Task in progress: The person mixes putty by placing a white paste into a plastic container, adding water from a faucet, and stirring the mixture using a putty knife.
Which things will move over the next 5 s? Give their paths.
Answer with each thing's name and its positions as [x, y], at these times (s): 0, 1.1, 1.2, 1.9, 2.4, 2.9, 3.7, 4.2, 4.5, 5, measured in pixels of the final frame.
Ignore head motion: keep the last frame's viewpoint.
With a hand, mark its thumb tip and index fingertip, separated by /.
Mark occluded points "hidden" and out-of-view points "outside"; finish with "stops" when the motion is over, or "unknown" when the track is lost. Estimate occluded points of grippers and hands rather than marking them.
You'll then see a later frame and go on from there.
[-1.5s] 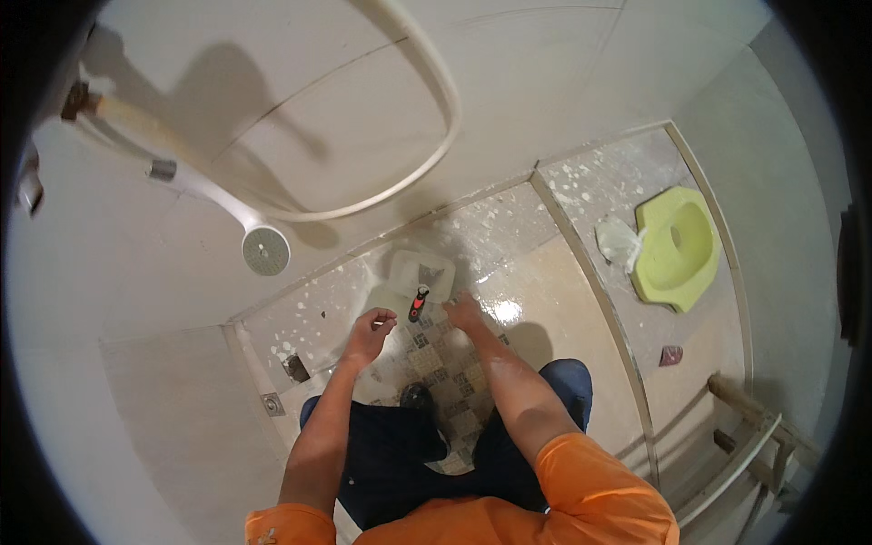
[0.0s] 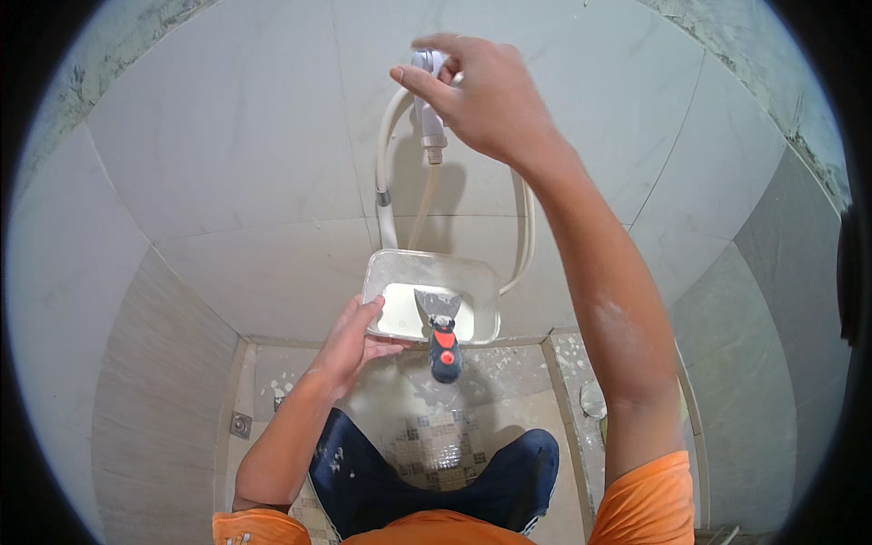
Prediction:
clear plastic container: [431, 297] [463, 340] [463, 341] [444, 384] [453, 406] [472, 401] [479, 380] [458, 370] [450, 366] [475, 369]
putty knife with black and red handle: [441, 330] [477, 348] [476, 352] [486, 394] [491, 389] [508, 383] [470, 386] [484, 389] [504, 380] [535, 370]
left hand: [380, 296]/[388, 296] [426, 340]/[421, 341] [424, 341]/[420, 343] [407, 365]/[400, 362] [416, 381]/[433, 398] [437, 379]/[451, 396] [427, 361]/[428, 363] [406, 331]/[405, 325] [409, 344]/[421, 353] [461, 366]/[473, 369]
right hand: [416, 68]/[432, 53] [485, 361]/[486, 346] [481, 366]/[482, 352] [496, 380]/[492, 360] [498, 357]/[495, 334] [514, 351]/[512, 331] [473, 371]/[478, 352] [496, 367]/[494, 350] [513, 351]/[519, 327] [542, 335]/[550, 311]

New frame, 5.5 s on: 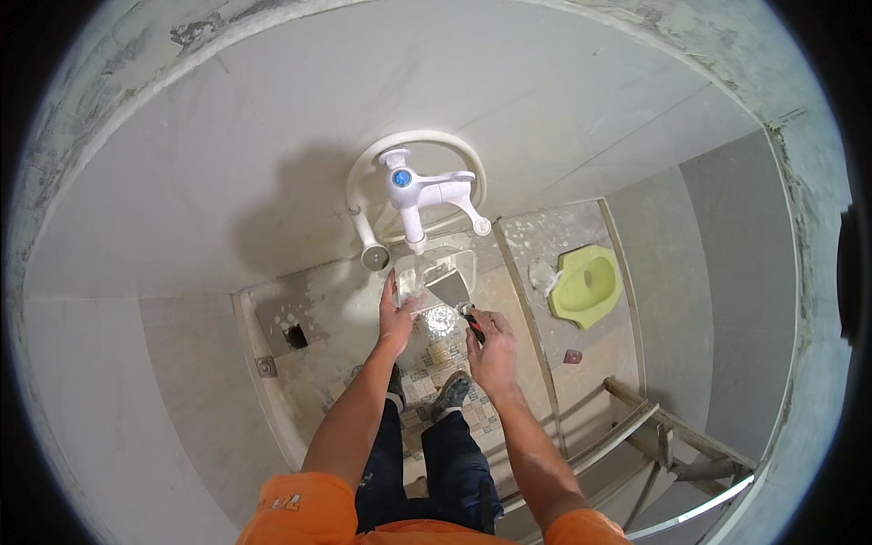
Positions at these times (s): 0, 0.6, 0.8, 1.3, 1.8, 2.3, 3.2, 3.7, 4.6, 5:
clear plastic container: [435, 274] [405, 300] [395, 299] [407, 287] [425, 283] [424, 290] [412, 289] [385, 273] [426, 288] [425, 280]
putty knife with black and red handle: [465, 309] [465, 326] [472, 331] [466, 334] [448, 318] [423, 322] [432, 308] [436, 317] [448, 329] [450, 315]
left hand: [413, 300]/[394, 270] [406, 315]/[372, 301] [406, 319]/[366, 304] [415, 306]/[390, 289] [398, 295]/[392, 277] [384, 291]/[390, 280] [377, 293]/[371, 270] [391, 296]/[363, 260] [400, 304]/[378, 280] [394, 294]/[373, 271]
right hand: [473, 334]/[474, 313] [473, 348]/[476, 329] [479, 353]/[483, 335] [473, 358]/[478, 338] [455, 348]/[463, 321] [429, 349]/[430, 320] [433, 326]/[437, 309] [447, 338]/[444, 318] [455, 349]/[457, 328] [455, 334]/[458, 314]

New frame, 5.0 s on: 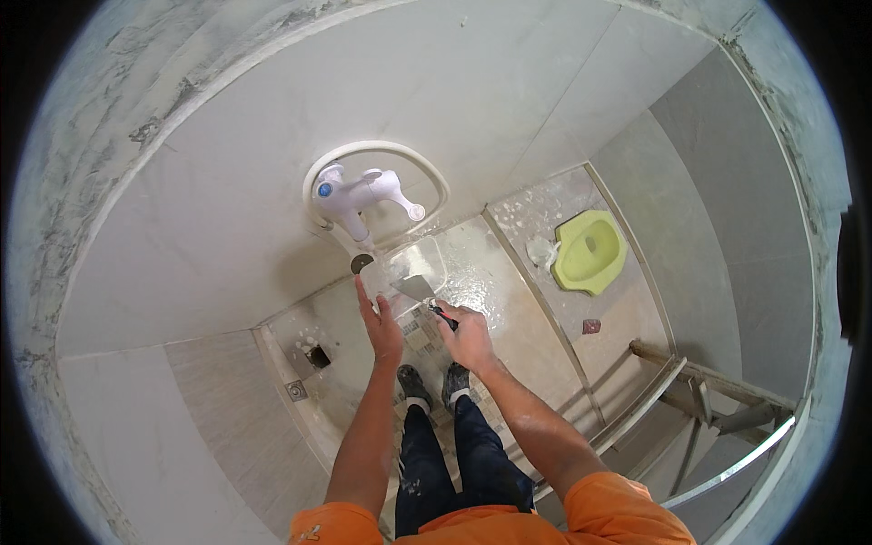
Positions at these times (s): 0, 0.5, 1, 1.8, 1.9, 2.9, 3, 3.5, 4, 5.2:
clear plastic container: [405, 277] [409, 281] [390, 282] [389, 257] [388, 257] [374, 288] [373, 287] [408, 274] [385, 277] [305, 310]
putty knife with black and red handle: [432, 304] [421, 299] [409, 295] [463, 312] [463, 312] [435, 297] [431, 318] [410, 309] [401, 308] [431, 317]
left hand: [377, 295]/[357, 278] [384, 302]/[367, 283] [371, 306]/[355, 291] [404, 279]/[370, 249] [407, 279]/[369, 251] [373, 310]/[352, 303] [367, 306]/[351, 302] [401, 297]/[410, 297] [394, 297]/[389, 286] [336, 322]/[301, 305]
right hand: [440, 320]/[440, 301] [428, 312]/[431, 295] [419, 308]/[419, 293] [469, 324]/[469, 314] [470, 327]/[470, 317] [449, 314]/[445, 297] [444, 328]/[439, 310] [401, 345]/[413, 303] [362, 190]/[362, 155] [422, 333]/[447, 281]

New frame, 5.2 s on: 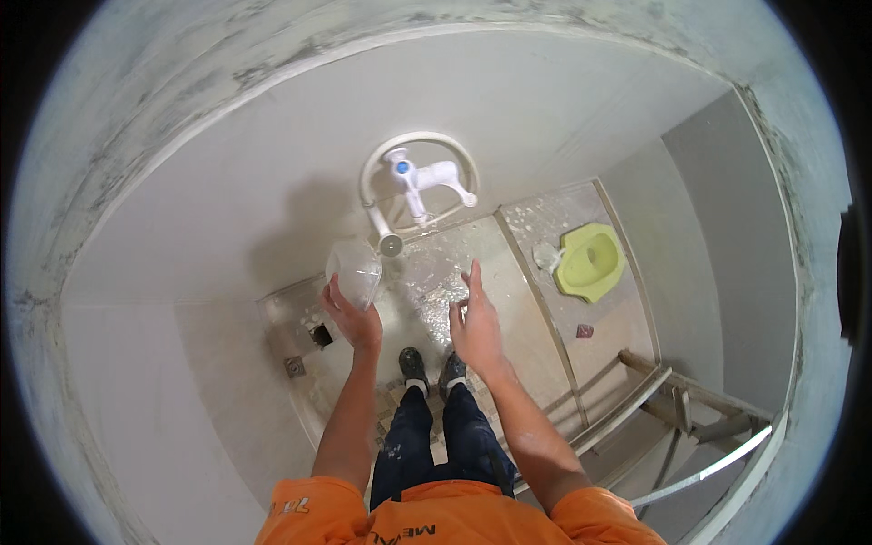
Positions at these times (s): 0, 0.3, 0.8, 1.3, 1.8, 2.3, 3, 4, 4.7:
clear plastic container: [354, 274] [456, 279] [599, 290] [565, 308] stops
putty knife with black and red handle: [465, 293] [521, 321] [573, 346] [558, 314] [552, 311] [557, 299] [564, 282] [576, 311] [572, 301]
white plastic bag of powder: [546, 256] [546, 256] [546, 256] [546, 256] [546, 256] [547, 256] [552, 274] stops
left hand: [365, 294]/[336, 274] [448, 308]/[434, 276] [573, 309]/[585, 277] [556, 310]/[542, 293] [556, 302]/[542, 302] [542, 251]/[549, 248] [549, 257]/[552, 256] [550, 261]/[553, 264] [545, 264]/[550, 262]
right hand: [455, 307]/[482, 263] [495, 358]/[522, 327] [567, 348]/[577, 339] [559, 317]/[554, 320] [547, 316]/[554, 316] [558, 289]/[567, 285] [562, 284]/[564, 286] [576, 317]/[581, 315] [572, 311]/[575, 304]

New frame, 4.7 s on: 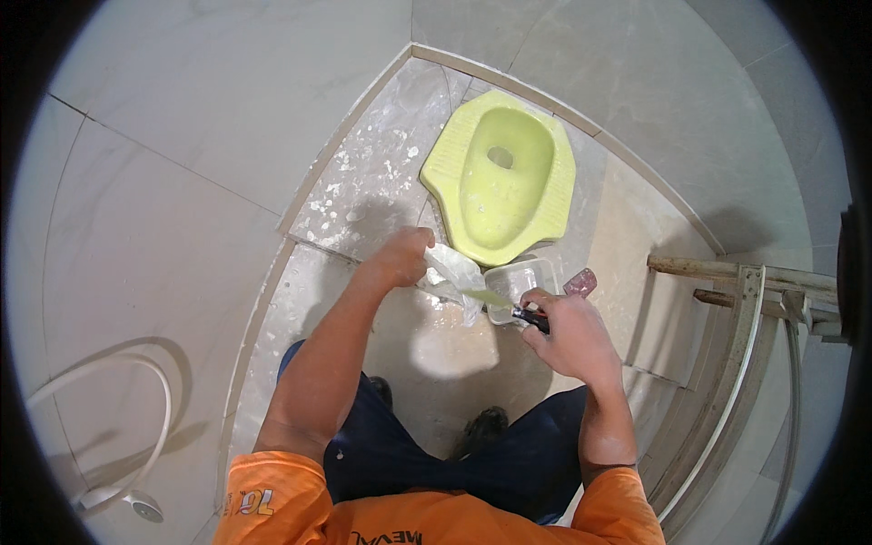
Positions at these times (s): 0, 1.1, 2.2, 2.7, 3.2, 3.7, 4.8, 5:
putty knife with black and red handle: [516, 311] [456, 301] [440, 307] [436, 296] [429, 286] [437, 297] [526, 318] [529, 311]
left hand: [420, 262]/[430, 247] [449, 257]/[438, 254] [425, 269]/[454, 247] [420, 291]/[445, 273] [405, 285]/[431, 258] [413, 274]/[440, 248] [463, 270]/[475, 258] [462, 269]/[472, 257]
right hand: [530, 334]/[528, 308] [470, 306]/[462, 313] [446, 303]/[437, 308] [429, 297]/[419, 310] [426, 289]/[420, 306] [439, 305]/[430, 313] [519, 331]/[514, 331] [519, 328]/[528, 322]

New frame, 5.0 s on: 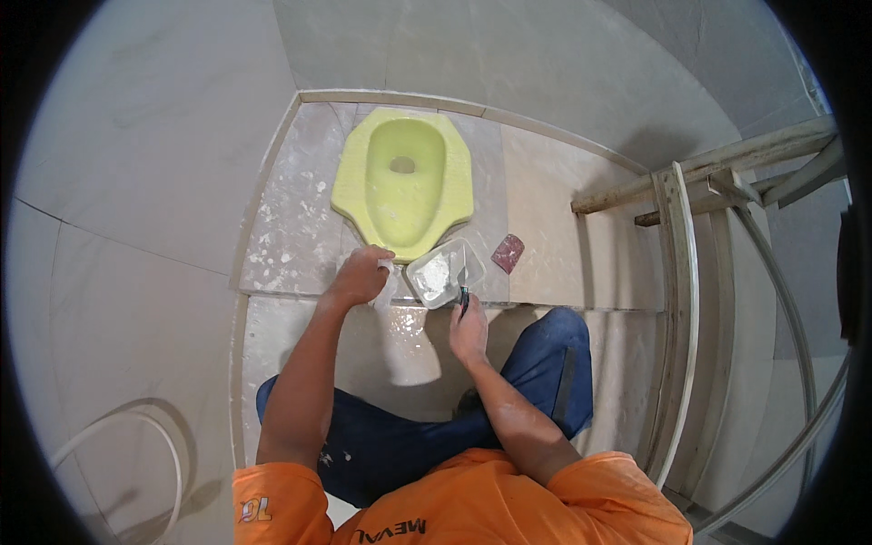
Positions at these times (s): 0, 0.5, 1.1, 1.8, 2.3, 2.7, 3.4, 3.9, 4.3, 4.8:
putty knife with black and red handle: [463, 289] [467, 283] [382, 318] [377, 304] [372, 309] [385, 314] [379, 303] [386, 310] [434, 305] [453, 297]
white plastic bag of powder: [383, 282] [375, 282] [366, 277] [376, 279] [369, 278] stops
left hand: [382, 270]/[389, 257] [369, 268]/[378, 257] [336, 279]/[355, 257] [346, 289]/[368, 265] [349, 309]/[377, 291] [355, 307]/[379, 286] [343, 275]/[358, 252] [330, 272]/[348, 252] [358, 267]/[379, 253] [361, 252]/[379, 241]
right hand: [458, 307]/[466, 299] [463, 302]/[470, 294] [398, 327]/[388, 336] [379, 305]/[379, 315] [373, 301]/[371, 314] [375, 306]/[374, 317] [384, 312]/[379, 319] [393, 320]/[386, 325] [438, 317]/[429, 322] [455, 314]/[460, 304]

